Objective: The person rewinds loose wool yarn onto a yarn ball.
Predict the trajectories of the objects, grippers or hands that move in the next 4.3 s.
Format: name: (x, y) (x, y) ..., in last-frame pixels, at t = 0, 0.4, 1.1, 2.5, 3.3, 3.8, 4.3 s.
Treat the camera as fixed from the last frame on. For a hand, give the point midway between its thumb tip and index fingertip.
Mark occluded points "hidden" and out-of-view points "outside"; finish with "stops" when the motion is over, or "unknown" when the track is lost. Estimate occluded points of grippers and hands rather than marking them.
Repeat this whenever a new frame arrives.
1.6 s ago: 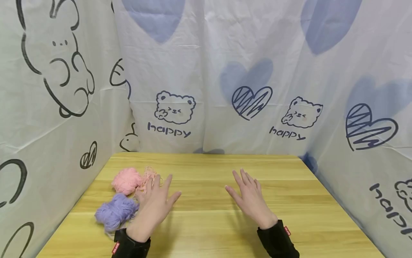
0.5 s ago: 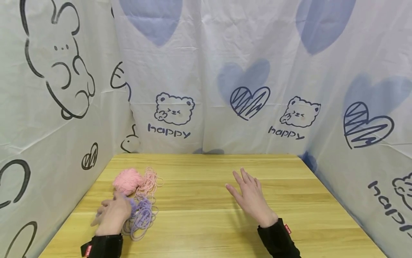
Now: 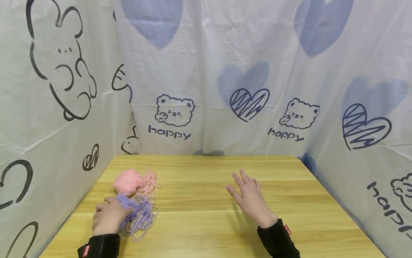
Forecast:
purple yarn ball: (120, 209) (131, 194) (183, 165) (205, 162) (210, 159) (204, 156) (216, 173)
left hand: (118, 205) (126, 199) (179, 162) (199, 157) (201, 157) (197, 155) (209, 167)
right hand: (228, 182) (229, 182) (214, 167) (205, 171) (208, 164) (203, 172) (209, 170)

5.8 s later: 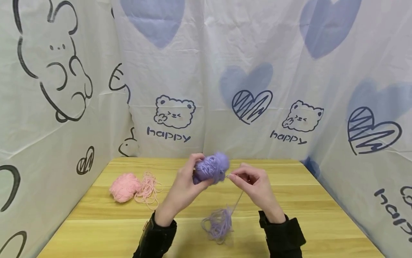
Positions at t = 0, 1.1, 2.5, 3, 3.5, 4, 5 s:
purple yarn ball: (211, 168) (218, 184) (201, 162) (211, 174) (215, 185) (219, 194) (211, 175)
left hand: (208, 171) (211, 183) (197, 162) (208, 175) (212, 187) (213, 194) (203, 176)
right hand: (230, 180) (224, 178) (218, 183) (224, 179) (228, 176) (227, 178) (223, 181)

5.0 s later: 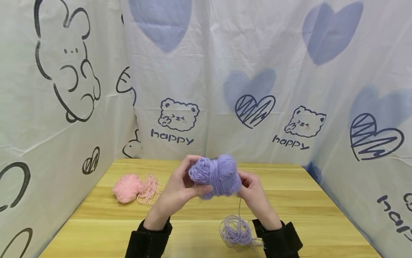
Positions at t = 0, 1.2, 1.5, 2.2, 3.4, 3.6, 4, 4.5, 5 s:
purple yarn ball: (215, 176) (208, 166) (217, 181) (226, 201) (203, 159) (203, 159) (203, 159) (210, 166) (214, 172)
left hand: (207, 177) (205, 170) (214, 183) (219, 200) (195, 160) (194, 159) (196, 160) (205, 167) (210, 175)

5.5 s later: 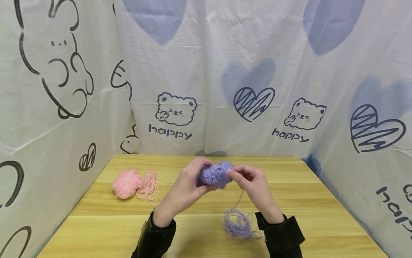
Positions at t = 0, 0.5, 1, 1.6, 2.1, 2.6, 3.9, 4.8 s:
purple yarn ball: (216, 176) (222, 191) (223, 194) (210, 164) (206, 160) (205, 160) (217, 180) (224, 197)
left hand: (212, 178) (217, 193) (214, 193) (200, 166) (197, 162) (196, 161) (213, 183) (215, 197)
right hand: (229, 174) (231, 175) (227, 178) (224, 182) (221, 181) (221, 181) (233, 180) (225, 183)

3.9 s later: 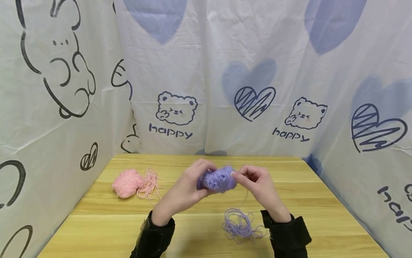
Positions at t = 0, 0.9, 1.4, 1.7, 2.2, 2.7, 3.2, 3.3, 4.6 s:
purple yarn ball: (218, 180) (225, 197) (217, 178) (215, 170) (213, 167) (209, 162) (212, 164) (211, 165) (219, 186)
left hand: (214, 183) (216, 197) (207, 179) (205, 172) (204, 168) (201, 163) (206, 168) (206, 169) (214, 189)
right hand: (233, 180) (226, 183) (230, 184) (230, 184) (223, 181) (218, 182) (222, 183) (223, 182) (233, 177)

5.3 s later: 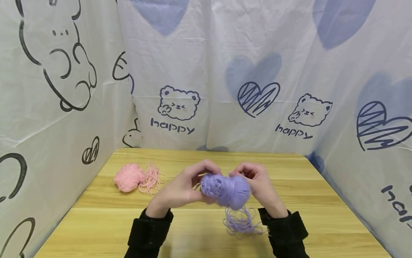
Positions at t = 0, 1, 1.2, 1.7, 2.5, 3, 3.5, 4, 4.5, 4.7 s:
purple yarn ball: (225, 190) (216, 163) (214, 161) (210, 156) (221, 177) (224, 186) (227, 188) (226, 184) (222, 171) (219, 165)
left hand: (215, 189) (206, 164) (205, 162) (203, 158) (217, 180) (219, 189) (217, 189) (216, 184) (212, 171) (210, 167)

